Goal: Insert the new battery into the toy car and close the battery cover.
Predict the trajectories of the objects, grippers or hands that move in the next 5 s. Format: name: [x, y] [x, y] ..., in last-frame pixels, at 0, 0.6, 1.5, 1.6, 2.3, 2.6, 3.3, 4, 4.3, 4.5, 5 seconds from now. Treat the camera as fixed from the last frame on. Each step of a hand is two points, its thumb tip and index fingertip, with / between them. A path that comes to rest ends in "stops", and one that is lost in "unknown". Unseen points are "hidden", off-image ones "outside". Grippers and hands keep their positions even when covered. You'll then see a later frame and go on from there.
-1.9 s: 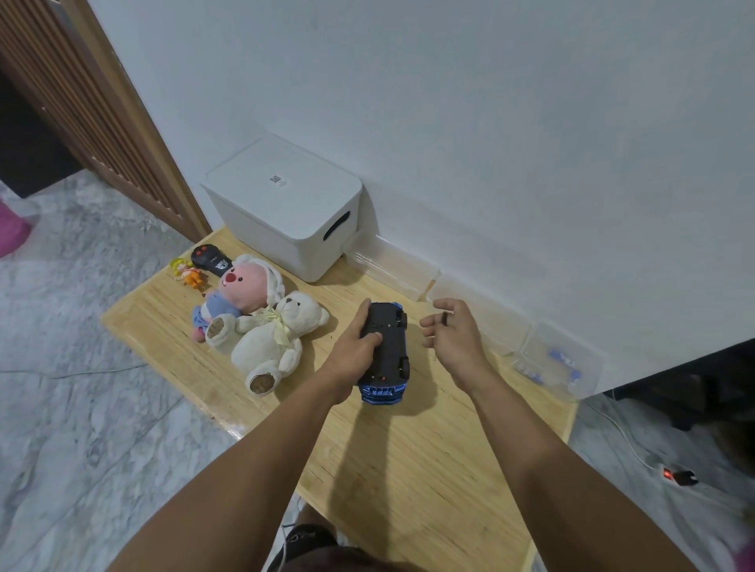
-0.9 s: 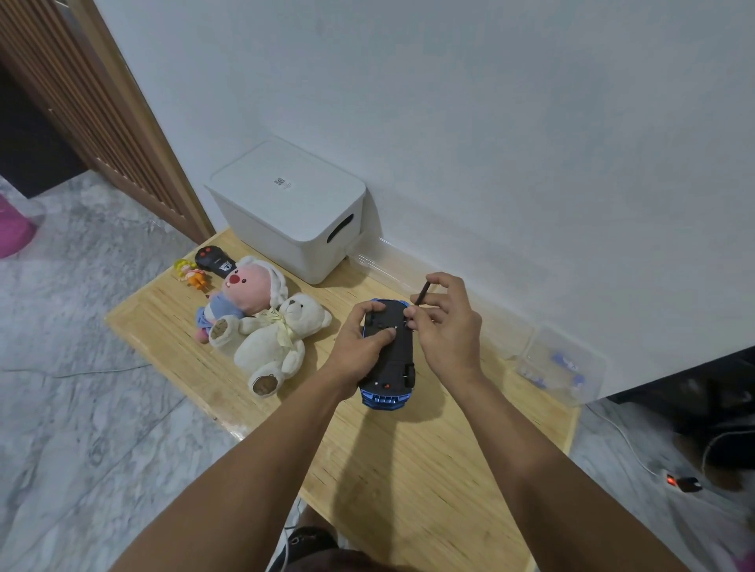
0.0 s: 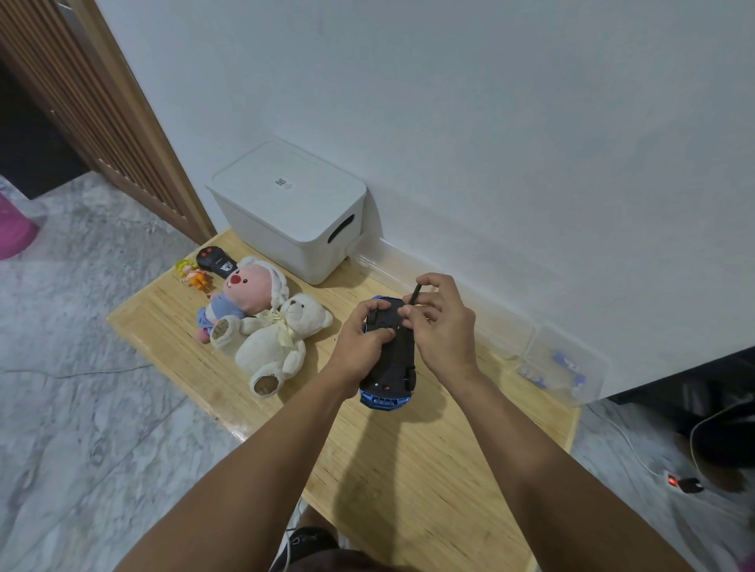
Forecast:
small screwdriver: [414, 296] [412, 297] [408, 299] [410, 298] [406, 299] [412, 296] [415, 297] [418, 343] [412, 366] [408, 382] hidden
left hand: [392, 332]/[393, 308] [389, 336]/[392, 312] [390, 340]/[391, 316] [390, 340]/[392, 316] [389, 338]/[390, 315] [392, 340]/[395, 315] [384, 341]/[390, 316] [369, 330]/[389, 331] [377, 339]/[382, 319] [378, 344]/[378, 322] [384, 367]/[381, 342]
right hand: [409, 310]/[416, 284] [409, 304]/[412, 287] [405, 302]/[404, 295] [407, 303]/[403, 293] [401, 302]/[401, 294] [402, 300]/[403, 288] [413, 300]/[408, 283] [408, 341]/[403, 333] [398, 343]/[389, 351] [402, 346]/[397, 356] [400, 380]/[392, 381]

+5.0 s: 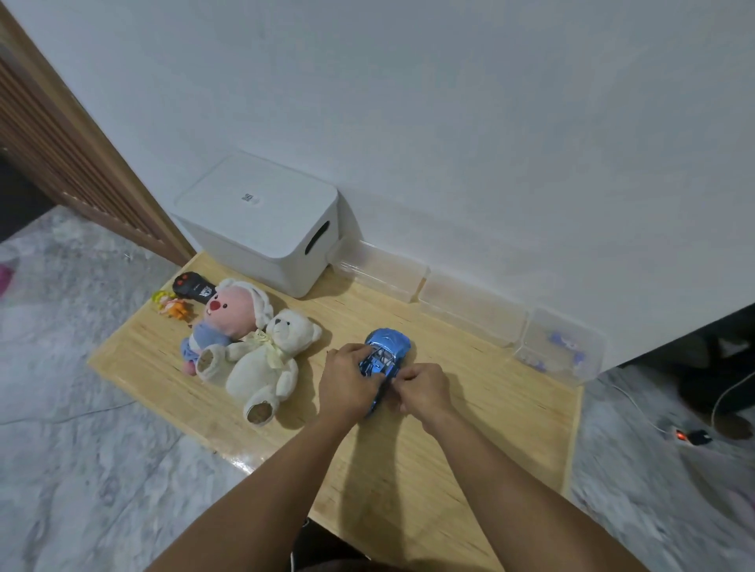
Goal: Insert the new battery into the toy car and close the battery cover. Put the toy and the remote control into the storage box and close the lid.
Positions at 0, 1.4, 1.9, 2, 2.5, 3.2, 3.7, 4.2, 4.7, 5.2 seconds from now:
blue toy car: [381, 366] [372, 382] stops
small screwdriver: hidden [401, 295] [393, 274] stops
clear plastic case with hinged lid: [380, 270] [389, 248] [391, 245] [392, 245] [385, 250] [382, 260] [384, 267] stops
left hand: [380, 375]/[374, 349] [340, 209]/[359, 250] [341, 191]/[364, 234] [341, 192]/[365, 233] [363, 239]/[359, 252] [354, 302]/[361, 257] [394, 319]/[402, 265] [395, 324]/[413, 271] [429, 287]/[392, 249] [437, 297]/[400, 252]
right hand: [398, 386]/[389, 389] [391, 296]/[392, 281] [389, 284]/[395, 265] [390, 283]/[394, 268] [413, 278]/[419, 265] [399, 305]/[399, 277] [433, 313]/[463, 285] [435, 321]/[460, 286] [499, 322]/[556, 322] [502, 326]/[554, 321]

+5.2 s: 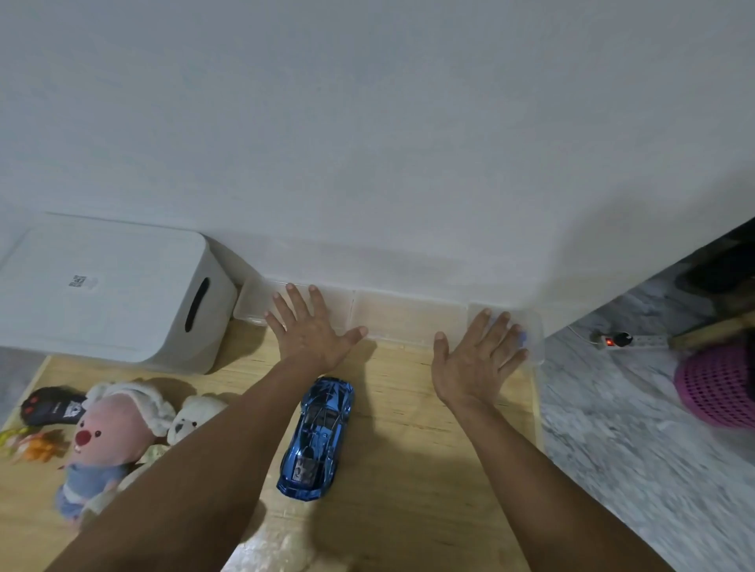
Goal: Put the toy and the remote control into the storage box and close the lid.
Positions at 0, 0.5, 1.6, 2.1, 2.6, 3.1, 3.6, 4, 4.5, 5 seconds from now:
white storage box lid: [86, 284] [86, 284] [86, 284] [86, 284] [77, 283] [52, 264] [121, 273] [298, 341] [441, 480] [443, 520]
left hand: [365, 325]/[310, 282] [363, 335]/[307, 291] [152, 424]/[139, 394] outside/[28, 359] outside/[45, 347] outside outside [181, 361]/[142, 380] [334, 487]/[336, 472] [365, 553]/[347, 532]
right hand: [442, 335]/[491, 314] [436, 336]/[476, 306] [267, 402]/[289, 376] [137, 349]/[157, 357] [129, 340]/[159, 338] [82, 303]/[130, 285] [202, 328]/[193, 309] [360, 384]/[385, 388] [517, 560]/[525, 570] outside

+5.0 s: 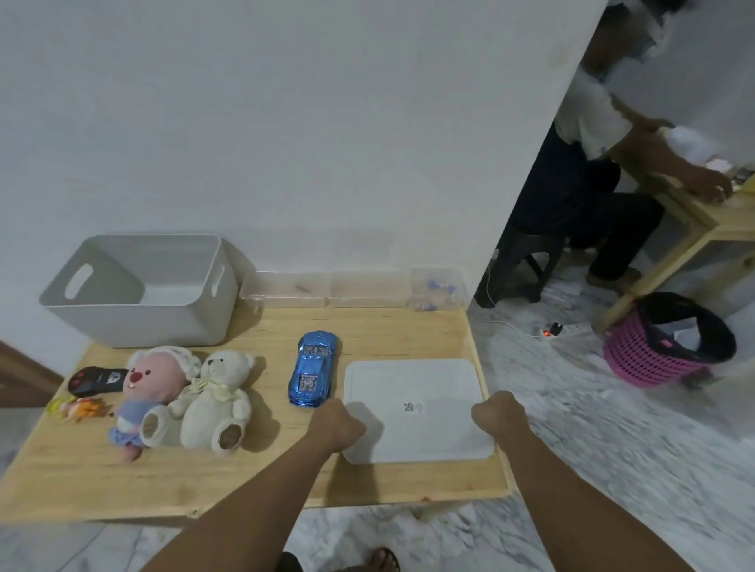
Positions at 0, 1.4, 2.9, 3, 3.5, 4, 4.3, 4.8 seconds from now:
white storage box lid: [414, 408] [394, 364] stops
pink plush toy in blue outfit: [147, 395] [130, 396] [122, 283] [127, 284] [74, 281] stops
white teddy bear: [210, 405] [206, 397] [174, 292] [173, 292] [169, 287] stops
left hand: [360, 428]/[344, 425] [156, 379]/[176, 352] [140, 285]/[143, 274] [139, 283]/[143, 275] [101, 262]/[101, 241] [12, 348]/[1, 346] [66, 402]/[33, 401] [92, 404]/[55, 402]
right hand: [484, 415]/[489, 415] [178, 379]/[208, 356] [173, 290]/[200, 262] [171, 290]/[199, 263] [133, 264]/[143, 249] [52, 331]/[40, 334] [78, 377]/[73, 370] [85, 392]/[84, 372]

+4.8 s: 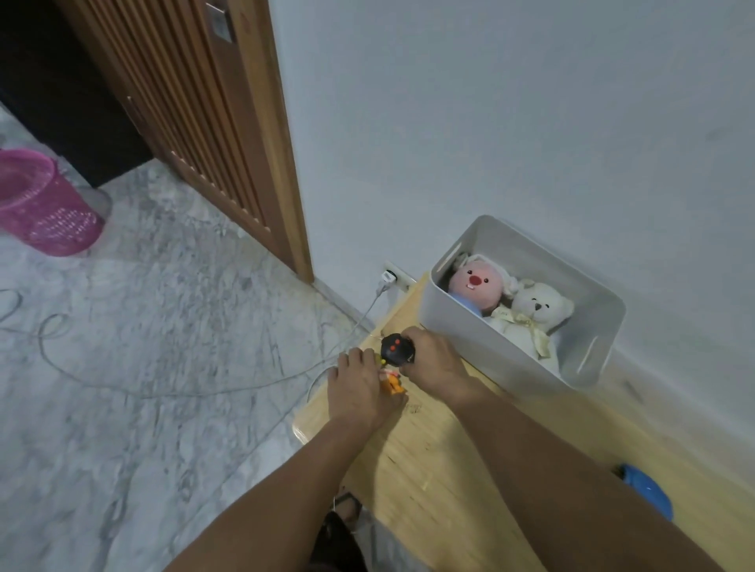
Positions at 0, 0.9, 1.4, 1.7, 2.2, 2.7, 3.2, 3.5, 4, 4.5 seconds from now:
black remote control: [399, 351] [437, 273] [556, 306] [553, 320] [529, 340] [522, 344] [535, 349] stops
small orange and yellow figurine: [390, 379] [393, 303] [511, 253] [518, 239] [503, 288] [504, 292] [510, 301] [505, 303] stops
left hand: [404, 389]/[373, 357] [409, 330]/[381, 273] [522, 282]/[509, 227] [532, 258]/[517, 244] [512, 310]/[494, 298] [501, 314]/[506, 275] [503, 312]/[530, 278] [502, 312]/[529, 279] [498, 275]/[494, 245] [501, 278]/[495, 246]
right hand: [399, 367]/[402, 343] [435, 297]/[440, 258] [557, 332]/[566, 293] [550, 341]/[564, 304] [546, 354]/[533, 322] [523, 351]/[529, 321] [570, 337]/[571, 320] [559, 349]/[560, 333] [591, 351]/[616, 303] [596, 353]/[622, 303]

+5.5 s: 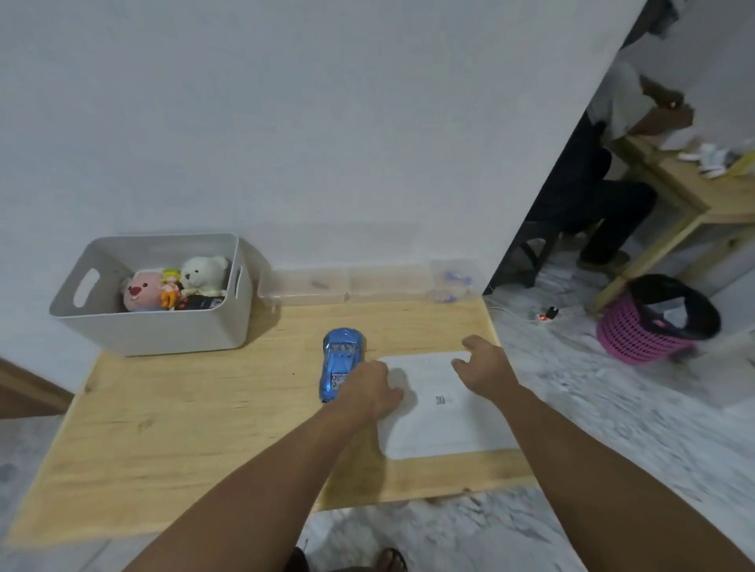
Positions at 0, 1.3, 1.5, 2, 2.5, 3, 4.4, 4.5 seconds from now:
white storage box lid: [445, 401] [414, 330] [375, 313] [247, 270] [156, 269] stops
left hand: [397, 387]/[382, 379] [379, 332]/[337, 323] [339, 316]/[299, 312] [200, 264]/[166, 276] [108, 269]/[74, 272] [104, 275]/[79, 277] [124, 272]/[109, 249] [126, 271]/[111, 250]
right hand: [458, 361]/[466, 344] [442, 332]/[474, 321] [403, 313]/[446, 298] [289, 275]/[330, 261] [203, 277]/[228, 266] [201, 276]/[222, 267] [178, 269]/[203, 243] [178, 268]/[202, 240]

